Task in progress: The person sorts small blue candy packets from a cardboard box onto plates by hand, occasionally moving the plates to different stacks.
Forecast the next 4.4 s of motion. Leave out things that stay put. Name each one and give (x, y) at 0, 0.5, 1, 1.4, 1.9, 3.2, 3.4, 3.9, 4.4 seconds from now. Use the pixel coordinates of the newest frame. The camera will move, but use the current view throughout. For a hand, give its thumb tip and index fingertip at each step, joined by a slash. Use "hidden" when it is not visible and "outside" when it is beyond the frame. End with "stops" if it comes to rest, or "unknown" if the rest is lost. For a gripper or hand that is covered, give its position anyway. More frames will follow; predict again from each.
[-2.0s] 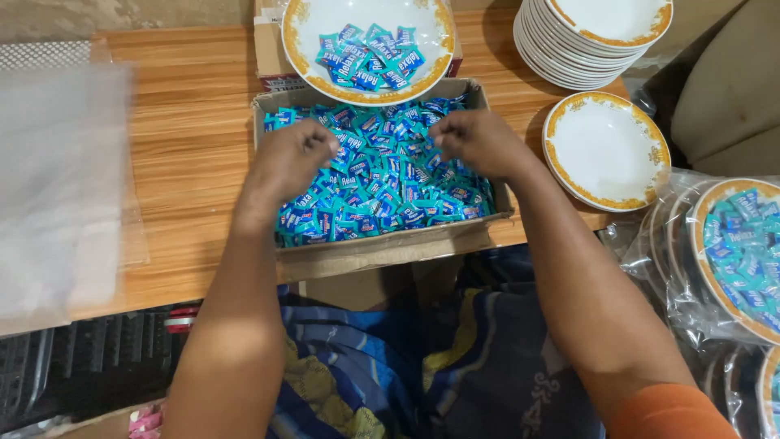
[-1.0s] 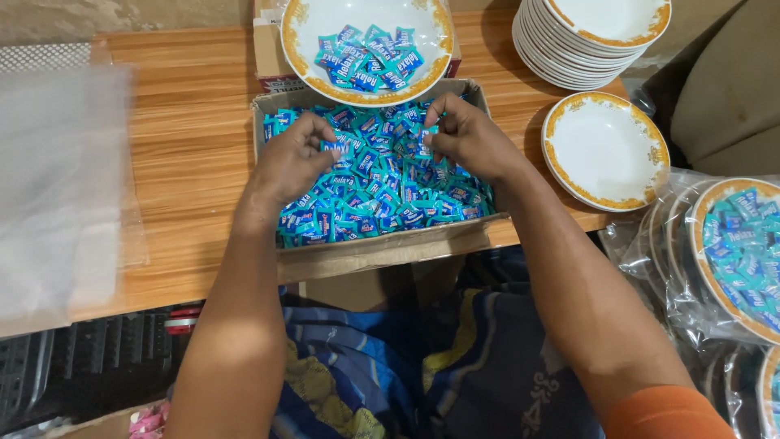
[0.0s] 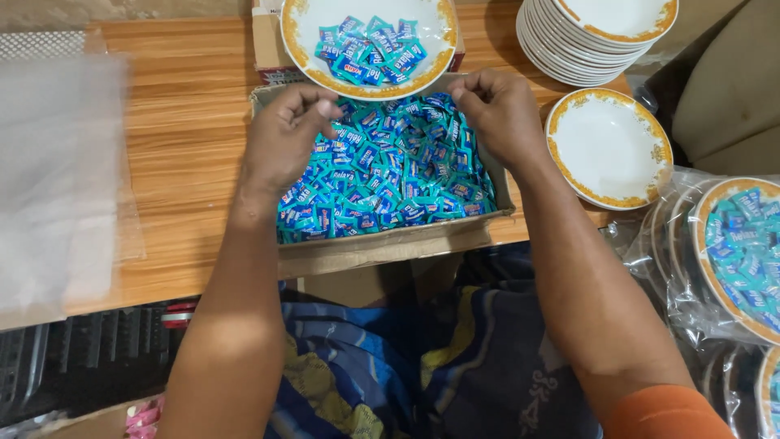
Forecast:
blue candy packet: hidden hidden (361, 154) (343, 85) (341, 68) hidden hidden hidden hidden
blue candy packet: hidden hidden (426, 150) (422, 105) (392, 60) hidden hidden hidden hidden
left hand: (328, 102)/(335, 98) (357, 167)/(371, 143) (353, 150)/(362, 147) (334, 96)/(339, 91) (354, 78)/(339, 68) (335, 84)/(327, 64) (335, 97)/(324, 73) (363, 203)/(359, 173) (353, 209)/(360, 195)
right hand: (455, 91)/(453, 99) (431, 174)/(422, 164) (438, 140)/(436, 138) (438, 92)/(429, 84) (421, 72)/(414, 55) (369, 73)/(363, 76) (392, 55)/(387, 64) (430, 180)/(415, 141) (412, 167)/(407, 168)

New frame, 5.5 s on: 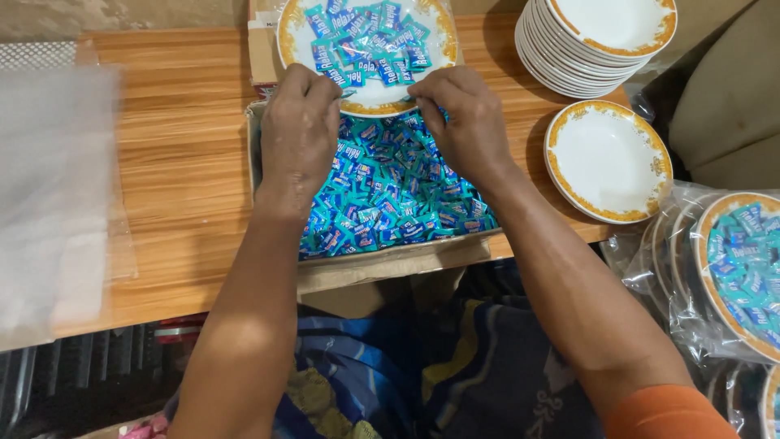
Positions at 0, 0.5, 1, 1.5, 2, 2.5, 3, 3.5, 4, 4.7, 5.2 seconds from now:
blue candy packet: hidden hidden hidden (349, 143) (348, 91) (348, 91) (348, 91) hidden hidden hidden hidden
blue candy packet: hidden hidden (407, 188) (411, 130) (389, 93) (389, 93) (389, 93) hidden hidden hidden hidden
blue candy packet: hidden hidden hidden hidden hidden hidden (361, 195) (335, 132) (354, 103) hidden hidden
blue candy packet: hidden hidden hidden hidden hidden hidden (405, 183) (409, 125) (395, 94) stops
left hand: (331, 95)/(336, 94) (338, 131)/(333, 143) (339, 233)/(337, 227) (332, 143)/(337, 132) (355, 126)/(345, 112) (356, 208)/(354, 190) (345, 209)/(353, 212) (324, 122)/(328, 121) (352, 112)/(352, 108) (361, 174)/(362, 163) (349, 162)/(351, 158)
right hand: (419, 96)/(412, 91) (438, 131)/(427, 132) (410, 190)/(404, 178) (424, 127)/(424, 116) (426, 107)/(421, 84) (428, 176)/(416, 148) (415, 184)/(412, 175) (417, 131)/(420, 122) (419, 99)/(401, 95) (412, 171)/(403, 153) (424, 148)/(420, 148)

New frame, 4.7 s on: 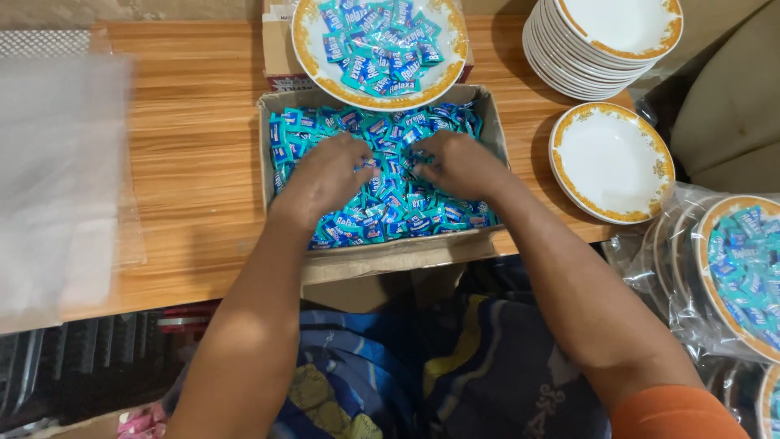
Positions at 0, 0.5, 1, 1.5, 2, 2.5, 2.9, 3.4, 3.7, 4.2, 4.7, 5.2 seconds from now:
blue candy packet: hidden (366, 159) (352, 90) (359, 69) (359, 69) (359, 69) (359, 69) (359, 69) hidden hidden hidden hidden
blue candy packet: hidden (423, 157) (427, 99) (411, 69) (411, 69) (411, 69) (411, 69) (411, 69) hidden hidden hidden hidden
blue candy packet: hidden hidden hidden hidden hidden (420, 161) (424, 141) (451, 86) (398, 83) hidden hidden hidden
blue candy packet: hidden hidden hidden hidden hidden hidden hidden (359, 129) (360, 93) (355, 79) stops
left hand: (369, 167)/(371, 157) (359, 154)/(362, 151) (335, 93)/(339, 87) (329, 96)/(324, 124) (324, 161)/(335, 144) (323, 163)/(331, 154) (328, 162)/(339, 152) (355, 131)/(345, 134) (358, 105)/(357, 99) (334, 113)/(343, 120) (352, 176)/(360, 162) (335, 150)/(335, 135)
right hand: (420, 166)/(412, 148) (433, 143)/(428, 143) (449, 107)/(435, 90) (470, 98)/(465, 113) (420, 184)/(413, 165) (424, 167)/(420, 159) (433, 151)/(425, 140) (458, 97)/(466, 87) (443, 101)/(435, 77) (453, 140)/(449, 134) (430, 178)/(418, 164) (445, 185)/(434, 175)

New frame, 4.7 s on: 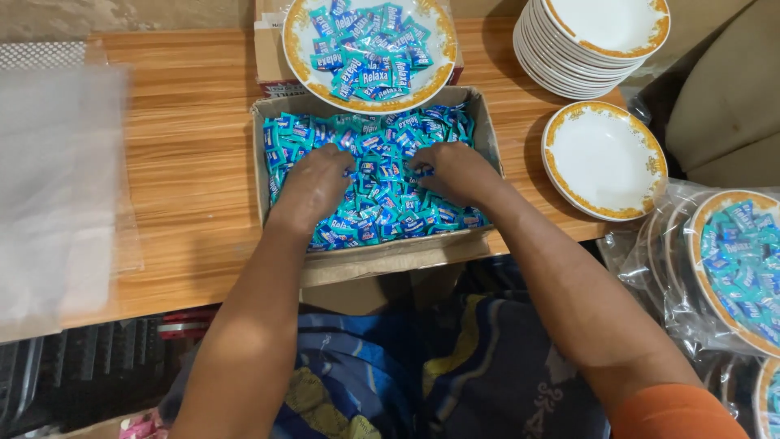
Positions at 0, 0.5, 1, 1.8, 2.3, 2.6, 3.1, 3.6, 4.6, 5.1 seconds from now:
blue candy packet: hidden (332, 143) (336, 124) (341, 86) hidden hidden hidden hidden hidden hidden
blue candy packet: hidden (429, 178) (429, 137) (406, 96) hidden hidden hidden hidden hidden hidden
blue candy packet: hidden hidden hidden hidden hidden hidden hidden hidden (341, 161) (338, 109)
blue candy packet: hidden hidden hidden hidden hidden hidden hidden hidden (409, 167) (426, 93)
left hand: (345, 179)/(352, 164) (327, 154)/(326, 139) (326, 134)/(323, 114) (357, 109)/(342, 92) (361, 104)/(354, 88) (355, 87)/(347, 70) (353, 89)/(350, 66) (349, 91)/(339, 101) (337, 168)/(343, 157) (332, 113)/(326, 111)
right hand: (422, 179)/(410, 166) (437, 186)/(426, 176) (432, 142)/(435, 115) (416, 92)/(412, 93) (374, 110)/(370, 83) (366, 94)/(371, 60) (381, 81)/(377, 62) (407, 76)/(397, 75) (419, 163)/(412, 157) (443, 95)/(440, 91)

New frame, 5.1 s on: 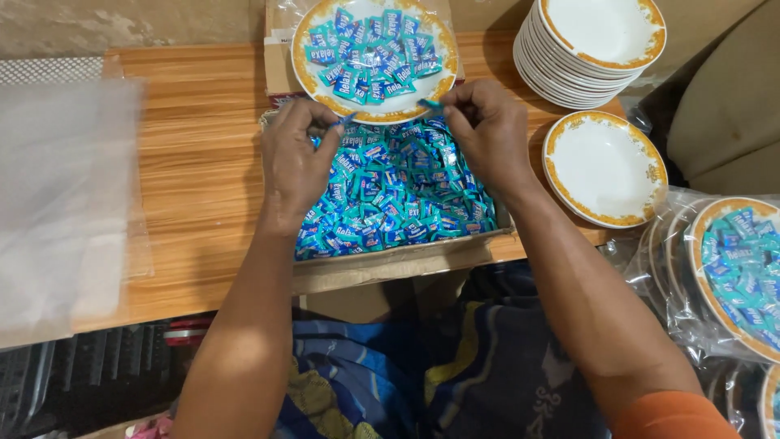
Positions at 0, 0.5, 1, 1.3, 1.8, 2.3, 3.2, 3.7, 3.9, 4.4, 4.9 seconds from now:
blue candy packet: (346, 121) (361, 100) hidden hidden hidden hidden hidden hidden hidden hidden hidden
blue candy packet: (430, 105) (403, 97) (403, 97) (403, 97) (403, 97) hidden hidden hidden hidden hidden hidden
blue candy packet: hidden hidden hidden hidden (360, 165) (336, 104) hidden hidden hidden hidden hidden
blue candy packet: hidden hidden hidden hidden (433, 154) (428, 103) (403, 97) (403, 97) (403, 97) hidden hidden
blue candy packet: hidden hidden hidden hidden hidden hidden hidden hidden (347, 162) (352, 112) (362, 96)
blue candy packet: hidden hidden hidden hidden hidden hidden hidden (420, 169) (425, 152) (402, 97) (402, 97)
left hand: (340, 124)/(334, 122) (343, 125)/(358, 103) (325, 122)/(325, 105) (349, 170)/(347, 163) (356, 171)/(351, 167) (327, 110)/(326, 108) (340, 147)/(339, 160) (343, 182)/(346, 187) (343, 164)/(343, 166) (345, 113)/(344, 111) (348, 107)/(342, 120)
right hand: (447, 107)/(444, 103) (444, 100)/(435, 94) (439, 171)/(427, 161) (429, 178)/(424, 172) (442, 149)/(440, 138) (438, 114)/(434, 86) (438, 159)/(431, 158) (426, 173)/(421, 164) (434, 157)/(431, 138) (448, 111)/(441, 92) (444, 148)/(440, 151)

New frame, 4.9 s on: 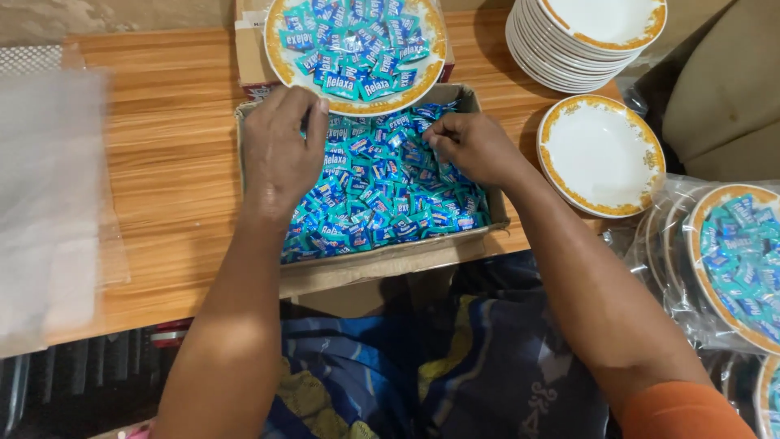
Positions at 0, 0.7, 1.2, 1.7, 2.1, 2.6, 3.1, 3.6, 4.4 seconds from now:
blue candy packet: hidden hidden (419, 118) (379, 83) (379, 83) (379, 83) (379, 83) (379, 83) hidden
blue candy packet: hidden hidden hidden hidden hidden hidden (322, 154) (328, 111) (341, 86)
blue candy packet: hidden hidden hidden hidden hidden hidden (429, 133) (376, 65) (376, 65)
left hand: (324, 99)/(319, 113) (321, 185)/(327, 176) (288, 122)/(290, 112) (327, 108)/(331, 96) (316, 158)/(322, 156) (324, 186)/(331, 168) (308, 156)/(313, 140) (315, 114)/(318, 110) (316, 157)/(322, 152)
right hand: (431, 140)/(428, 142) (413, 166)/(405, 161) (429, 120)/(427, 105) (431, 125)/(422, 125) (443, 136)/(434, 132) (417, 181)/(404, 169) (440, 127)/(436, 108) (448, 98)/(439, 95) (422, 156)/(413, 153)

